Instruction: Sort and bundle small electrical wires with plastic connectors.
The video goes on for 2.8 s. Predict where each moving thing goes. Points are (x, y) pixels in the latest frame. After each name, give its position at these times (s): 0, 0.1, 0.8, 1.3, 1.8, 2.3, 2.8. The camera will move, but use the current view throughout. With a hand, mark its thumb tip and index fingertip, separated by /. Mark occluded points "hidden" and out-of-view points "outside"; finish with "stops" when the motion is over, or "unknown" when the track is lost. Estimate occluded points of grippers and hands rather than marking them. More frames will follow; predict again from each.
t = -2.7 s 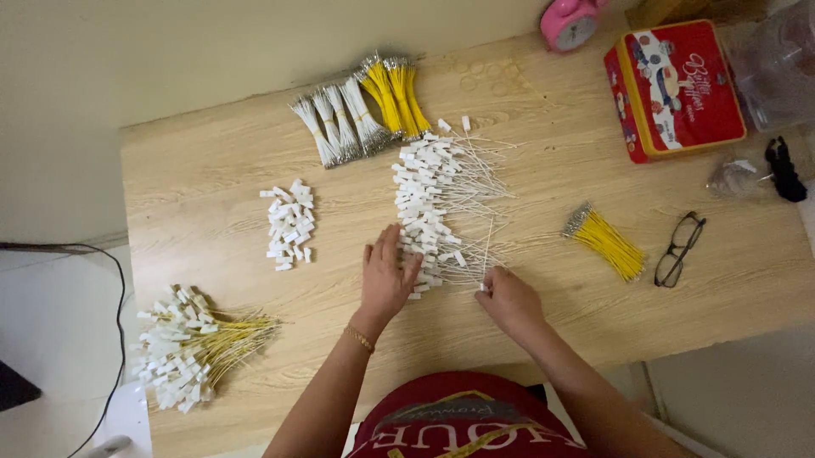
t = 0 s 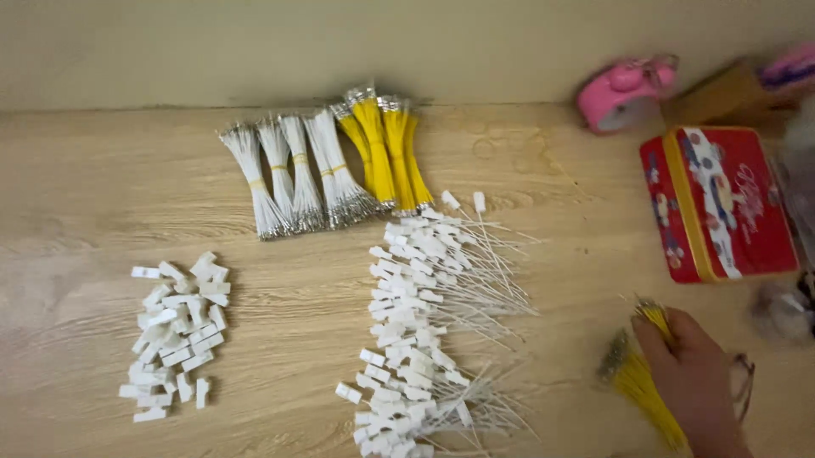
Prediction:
small bunch of yellow wires: (655, 317) (656, 322) (669, 398) (635, 402) (611, 388) (679, 380) outside
white wire with plastic connector: (463, 413) (463, 413) (463, 413) (463, 413) (479, 419) (496, 425) (515, 432)
right hand: (643, 329)/(646, 328) (645, 333)/(647, 329) (645, 407)/(644, 393) (608, 405)/(605, 400) (611, 405)/(603, 387) (655, 400)/(653, 389) outside

